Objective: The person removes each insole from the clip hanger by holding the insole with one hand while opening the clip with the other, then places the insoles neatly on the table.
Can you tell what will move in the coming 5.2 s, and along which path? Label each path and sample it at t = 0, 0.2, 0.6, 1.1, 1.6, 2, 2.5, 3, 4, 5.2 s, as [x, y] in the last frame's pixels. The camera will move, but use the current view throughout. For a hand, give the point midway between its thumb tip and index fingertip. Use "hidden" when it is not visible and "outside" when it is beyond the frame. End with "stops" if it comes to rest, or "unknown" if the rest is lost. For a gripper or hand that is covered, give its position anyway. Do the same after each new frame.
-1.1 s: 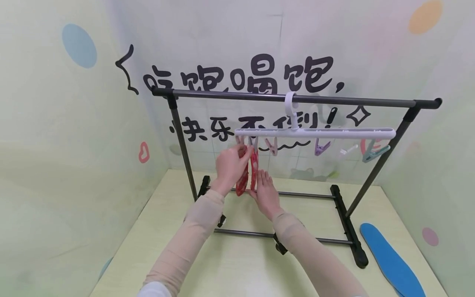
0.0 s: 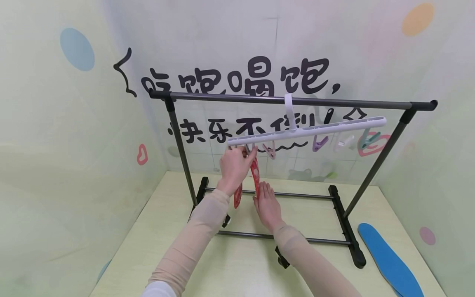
red patterned insole: [255, 173] [256, 175] [257, 179] [261, 181] [275, 186] [288, 186] [312, 194] [324, 200] [355, 218] [389, 238]
left hand: [247, 153] [246, 154] [246, 156] [245, 156] [245, 158] [244, 157] [246, 158] [247, 158] [247, 170] [246, 185]
right hand: [250, 190] [254, 191] [258, 193] [263, 197] [282, 200] [297, 202] [323, 209] [337, 215] [373, 235] [400, 255]

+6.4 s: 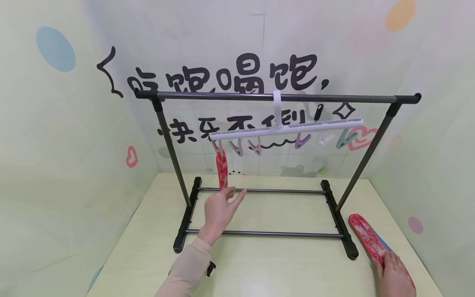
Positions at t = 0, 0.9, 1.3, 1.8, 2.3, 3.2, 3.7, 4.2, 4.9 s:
left hand: [235, 190] [228, 193] [225, 193] [221, 190] [214, 188] [203, 180] [197, 174] [196, 166] [202, 154]
right hand: [373, 257] [349, 234] [335, 225] [314, 214] [291, 206] [258, 198] [242, 194] [228, 191] unknown

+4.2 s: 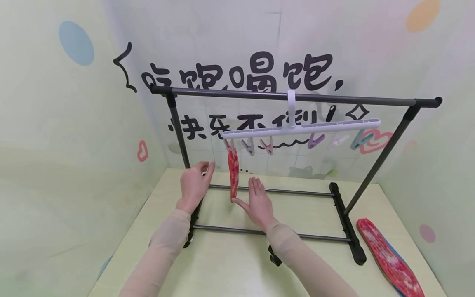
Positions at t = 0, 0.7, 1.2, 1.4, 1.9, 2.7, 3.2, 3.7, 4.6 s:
red patterned insole: [234, 173] [234, 173] [232, 173] [231, 174] [232, 175] [232, 177] [237, 179] [250, 186] [257, 186]
left hand: [206, 163] [213, 151] [221, 148] [224, 148] [226, 149] [225, 152] [223, 152] [224, 152] [225, 166]

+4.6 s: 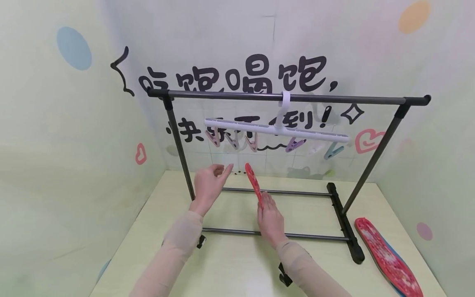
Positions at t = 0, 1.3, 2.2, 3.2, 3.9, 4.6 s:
red patterned insole: [255, 186] [286, 198] [352, 221] [388, 245] [390, 252] [390, 253]
left hand: [222, 167] [230, 198] [240, 210] [246, 217] stops
right hand: [254, 199] [294, 207] [362, 233] [395, 254] [383, 252] [375, 249]

